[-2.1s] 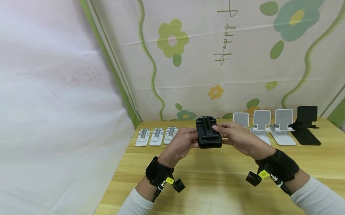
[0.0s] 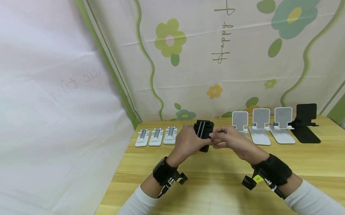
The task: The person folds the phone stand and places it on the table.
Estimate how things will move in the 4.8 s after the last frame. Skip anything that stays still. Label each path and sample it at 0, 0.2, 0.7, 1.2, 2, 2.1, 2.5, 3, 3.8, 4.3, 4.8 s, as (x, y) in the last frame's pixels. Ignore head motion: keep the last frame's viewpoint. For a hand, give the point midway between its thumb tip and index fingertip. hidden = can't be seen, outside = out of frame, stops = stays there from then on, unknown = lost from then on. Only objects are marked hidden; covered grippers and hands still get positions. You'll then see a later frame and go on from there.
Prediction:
black folding phone stand: (204, 134) (198, 133) (189, 131) (186, 132) (188, 134) (188, 134) (188, 135) (183, 133) stops
white folding phone stand: (240, 125) (240, 125) (240, 125) (240, 125) (240, 125) (240, 125) (237, 128) (235, 130) (226, 131) (217, 124) (215, 127)
left hand: (206, 138) (200, 137) (191, 137) (188, 138) (190, 140) (190, 139) (189, 136) (201, 134) (214, 134) stops
right hand: (211, 137) (213, 137) (216, 140) (218, 140) (229, 121) (231, 115) (234, 114) (234, 115) (217, 115) (217, 120) (218, 119)

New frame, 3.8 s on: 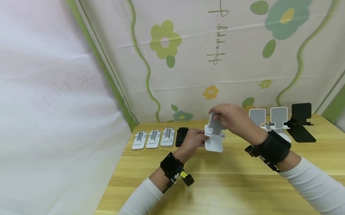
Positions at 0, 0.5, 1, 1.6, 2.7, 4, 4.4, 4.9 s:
white folding phone stand: (215, 133) (213, 126) (213, 128) (213, 130) (204, 132) (204, 130) (205, 131) (206, 131)
left hand: (210, 135) (210, 132) (211, 134) (212, 134) (205, 131) (199, 129) (201, 129) (202, 129)
right hand: (213, 116) (213, 121) (214, 120) (214, 112) (207, 127) (212, 123) (211, 129) (212, 130)

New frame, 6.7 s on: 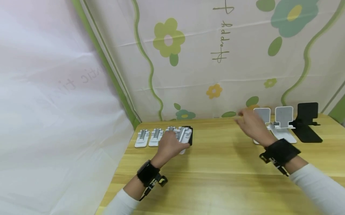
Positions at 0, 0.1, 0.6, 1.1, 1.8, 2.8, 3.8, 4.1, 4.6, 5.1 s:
white folding phone stand: (183, 138) (173, 141) (138, 154) (136, 157) (133, 159) stops
white folding phone stand: (263, 121) (263, 121) (259, 127) (257, 128) (231, 130) (203, 132) (209, 136) (209, 137) (206, 137) (201, 138)
left hand: (184, 144) (174, 148) (139, 161) (136, 164) (167, 137) (207, 139) (211, 145) (212, 146) (208, 145) (206, 144)
right hand: (236, 119) (246, 114) (261, 111) (260, 111) (237, 111) (208, 118) (209, 125) (210, 125) (209, 118) (208, 124)

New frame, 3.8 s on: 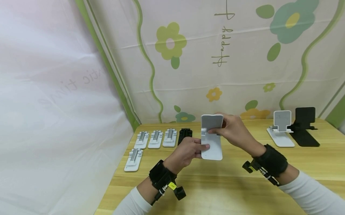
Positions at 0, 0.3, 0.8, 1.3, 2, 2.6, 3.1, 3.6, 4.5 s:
white folding phone stand: (212, 137) (213, 138) (209, 138) (205, 139) (199, 137) (199, 134) (200, 133) (202, 136) (204, 137)
left hand: (211, 147) (212, 147) (208, 147) (206, 146) (200, 141) (196, 137) (196, 135) (199, 137) (201, 138)
right hand: (209, 127) (210, 127) (210, 120) (209, 126) (203, 135) (202, 141) (209, 129) (209, 136) (210, 138)

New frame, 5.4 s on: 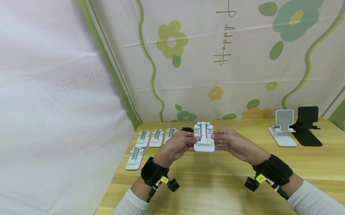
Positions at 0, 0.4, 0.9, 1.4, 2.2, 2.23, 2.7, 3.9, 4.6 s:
white folding phone stand: (204, 137) (203, 138) (195, 142) (161, 151) (153, 156) (153, 156) (153, 157) (150, 157) (150, 157)
white folding phone stand: (284, 128) (284, 128) (284, 128) (284, 128) (282, 128) (282, 128) (281, 129) (212, 135) (212, 137)
left hand: (201, 139) (200, 137) (195, 150) (162, 160) (153, 164) (153, 164) (155, 162) (209, 144) (210, 146)
right hand: (211, 137) (209, 140) (213, 140) (268, 112) (282, 112) (282, 112) (279, 112) (213, 119) (211, 125)

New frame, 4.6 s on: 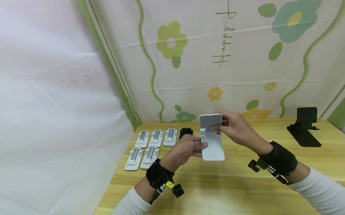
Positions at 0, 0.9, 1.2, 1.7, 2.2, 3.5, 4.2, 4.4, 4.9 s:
white folding phone stand: (212, 137) (210, 137) (207, 137) (205, 139) (200, 135) (203, 135) (206, 137) stops
left hand: (209, 146) (208, 146) (205, 145) (203, 142) (198, 137) (199, 137) (201, 138) (201, 139) (206, 141)
right hand: (211, 125) (211, 120) (210, 122) (206, 131) (202, 139) (208, 136) (211, 138) (211, 140) (210, 144)

